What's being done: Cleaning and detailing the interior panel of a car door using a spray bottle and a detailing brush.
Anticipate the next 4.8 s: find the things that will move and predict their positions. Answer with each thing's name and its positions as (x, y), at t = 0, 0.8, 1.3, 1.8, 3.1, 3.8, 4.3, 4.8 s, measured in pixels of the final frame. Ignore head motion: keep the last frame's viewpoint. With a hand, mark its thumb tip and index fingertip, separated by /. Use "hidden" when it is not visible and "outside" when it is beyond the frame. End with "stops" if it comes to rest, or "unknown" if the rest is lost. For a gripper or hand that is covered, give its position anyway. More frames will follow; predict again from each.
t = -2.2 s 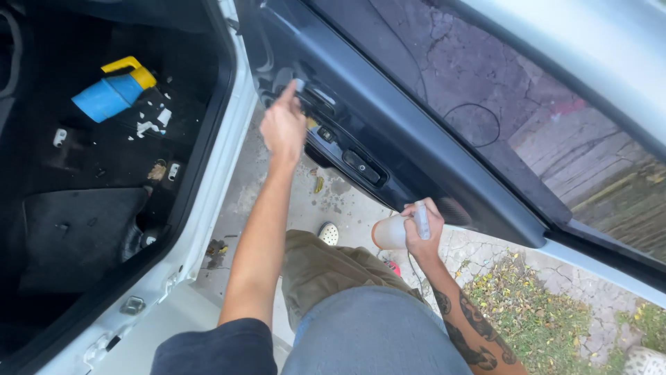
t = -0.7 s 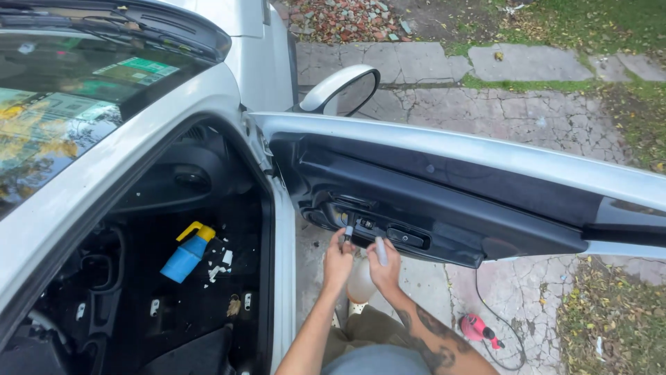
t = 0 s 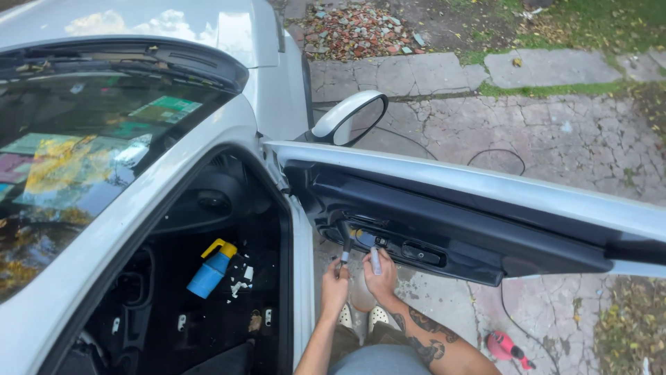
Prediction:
translucent spray bottle: (364, 285) (371, 268) (399, 278) (392, 300) (431, 320) (427, 320) (410, 315) (410, 315)
black detailing brush: (343, 258) (343, 252) (354, 237) (357, 238) (391, 237) (393, 243) (389, 242) (365, 237)
left hand: (344, 269)/(341, 259) (341, 260)/(340, 255) (357, 244)/(356, 237) (361, 249)/(361, 242) (397, 246)/(390, 234) (398, 251)/(391, 240) (392, 249)/(386, 239) (369, 244)/(366, 234)
right hand: (367, 262)/(364, 264) (361, 256)/(363, 259) (389, 272)/(388, 272) (386, 317)/(385, 307) (432, 342)/(426, 326) (429, 332)/(428, 322) (427, 300)/(421, 293) (396, 249)/(390, 250)

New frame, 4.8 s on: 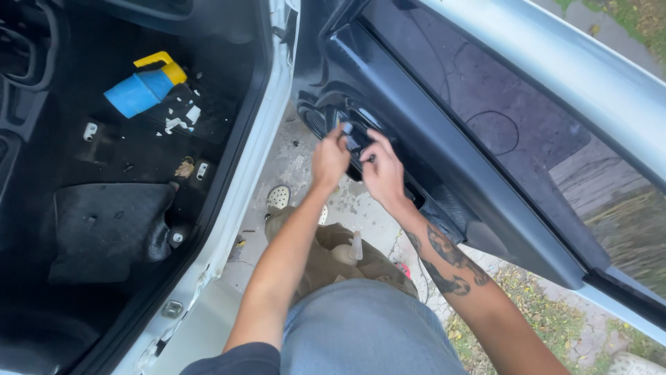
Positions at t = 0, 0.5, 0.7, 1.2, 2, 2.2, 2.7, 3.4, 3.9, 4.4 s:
translucent spray bottle: (347, 252) (347, 252) (347, 252) (347, 252) (347, 252) (347, 252) (347, 252) (354, 258) (353, 258) outside
black detailing brush: (346, 130) (331, 127) (344, 114) (349, 116) (352, 122) (355, 126) (348, 128) (348, 129) (344, 165) (321, 193)
left hand: (345, 140)/(348, 127) (322, 138)/(326, 124) (334, 127)/(335, 125) (334, 119)/(333, 123) (350, 129)/(348, 127) (353, 136)/(353, 133) (346, 138)/(344, 134) (351, 144)/(352, 138) (341, 174)/(338, 157) (315, 208)/(320, 204)
right hand: (372, 164)/(366, 161) (356, 156)/(358, 160) (350, 167)/(351, 171) (350, 174)/(351, 173) (349, 180)/(349, 171) (344, 183)/(358, 132) (358, 187)/(349, 167) (361, 276)/(351, 244) (342, 244)/(345, 229) (448, 281)/(453, 276)

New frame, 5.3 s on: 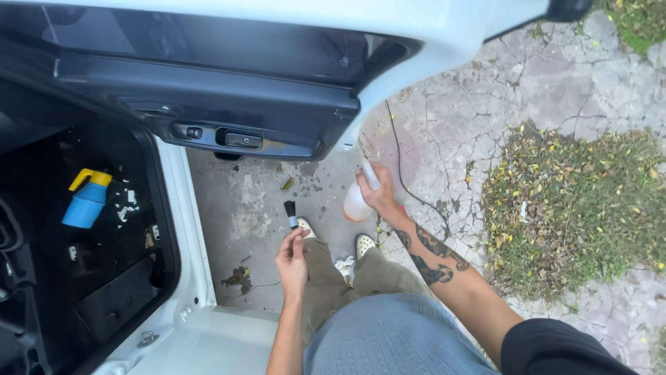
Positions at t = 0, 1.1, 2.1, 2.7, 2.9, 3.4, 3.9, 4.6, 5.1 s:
translucent spray bottle: (359, 198) (335, 201) (343, 199) (343, 199) (341, 201) (340, 208) (341, 209) (339, 218) (323, 215)
black detailing brush: (292, 225) (288, 197) (316, 171) (312, 160) (335, 118) hidden hidden (330, 132) (326, 166)
left hand: (297, 238)/(303, 227) (294, 195)/(295, 200) (320, 158)/(319, 162) (314, 151)/(313, 157) (323, 113)/(326, 118) (320, 108)/(328, 109) unknown
right hand: (358, 170)/(364, 181) (335, 182)/(338, 188) (340, 179)/(337, 181) (350, 179)/(344, 177) (352, 180)/(346, 177) (353, 184)/(347, 180) (357, 187)/(350, 182) (360, 181)/(359, 185) (354, 177)/(352, 183)

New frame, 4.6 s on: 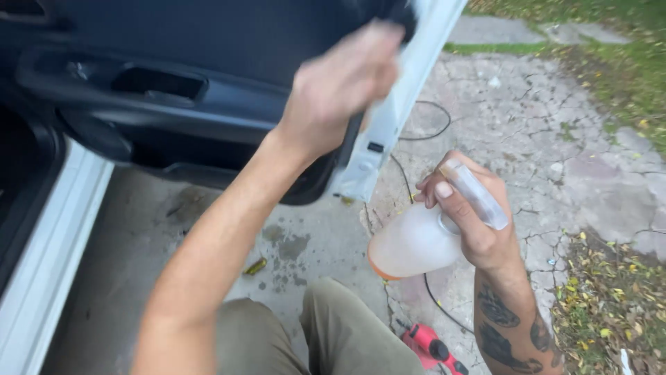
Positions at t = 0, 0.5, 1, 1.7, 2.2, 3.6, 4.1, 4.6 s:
translucent spray bottle: (421, 239) (424, 210) (434, 187) (439, 127) (290, 56) outside outside outside
black detailing brush: (383, 52) (371, 113) (144, 118) outside outside outside outside outside
left hand: (392, 81)/(398, 81) (382, 92)/(384, 95) (177, 116)/(186, 97) outside outside unknown
right hand: (439, 186)/(428, 203) (457, 127)/(440, 159) (466, 82)/(444, 117) (436, 33)/(444, 70) outside outside outside outside

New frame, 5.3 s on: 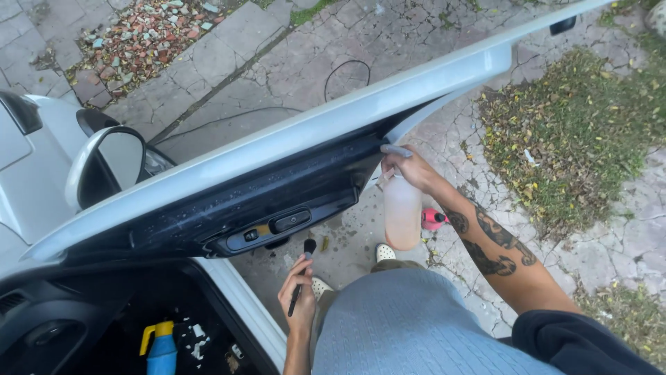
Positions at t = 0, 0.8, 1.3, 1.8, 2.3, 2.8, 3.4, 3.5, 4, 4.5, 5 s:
translucent spray bottle: (402, 206) (405, 186) (331, 205) (260, 226) (211, 230) (209, 228) (295, 222) (306, 222) (337, 203) (386, 172) (405, 166)
black detailing brush: (302, 275) (332, 241) (252, 266) (186, 302) (108, 265) (134, 218) (192, 193) (170, 201) (178, 201) (213, 177) (252, 166)
left hand: (311, 272)/(312, 285) (339, 234)/(344, 248) (261, 254)/(266, 269) (192, 284)/(199, 299) (111, 248)/(120, 255) (139, 209)/(142, 212) (197, 192)/(202, 188) (172, 197)/(175, 198) (195, 199)/(195, 196) (224, 166)/(237, 172) (266, 157)/(278, 161)
right hand: (389, 159)/(387, 172) (387, 146)/(387, 157) (316, 163)/(320, 174) (237, 183)/(243, 196) (179, 200)/(190, 209) (173, 205)/(192, 208) (284, 215)/(281, 218) (298, 214)/(295, 217) (343, 194)/(333, 195) (387, 167)/(384, 168) (407, 161)/(403, 163)

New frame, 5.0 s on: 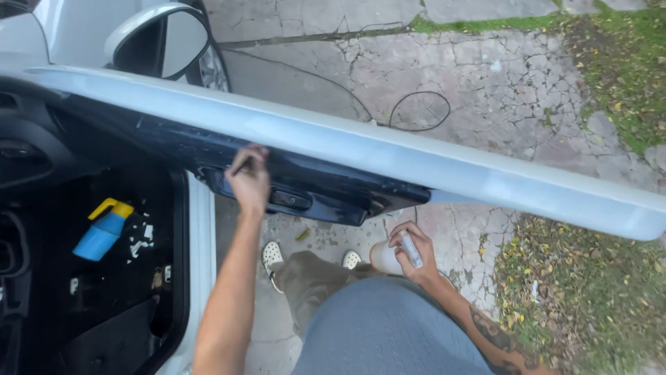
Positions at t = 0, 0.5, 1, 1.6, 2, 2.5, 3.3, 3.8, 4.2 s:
translucent spray bottle: (390, 256) (392, 261) (386, 254) (394, 269) (400, 272) (402, 270) (413, 274) (415, 275) (406, 266)
black detailing brush: (248, 162) (299, 176) (372, 197) (343, 205) (343, 199) (388, 230) (378, 242) (290, 214) (281, 202)
left hand: (268, 162)/(275, 173) (318, 175)/(321, 185) (381, 190)/(381, 200) (358, 199)/(360, 212) (360, 196)/(358, 206) (387, 232)/(387, 232) (384, 244)/(380, 251) (308, 215)/(316, 227) (303, 197)/(306, 209)
right hand: (395, 253)/(390, 252) (393, 252)/(388, 250) (390, 242)/(385, 240) (398, 244)/(394, 241) (405, 248)/(399, 244) (409, 251)/(403, 247) (421, 258)/(414, 254) (421, 254)/(414, 252) (408, 247)/(400, 246)

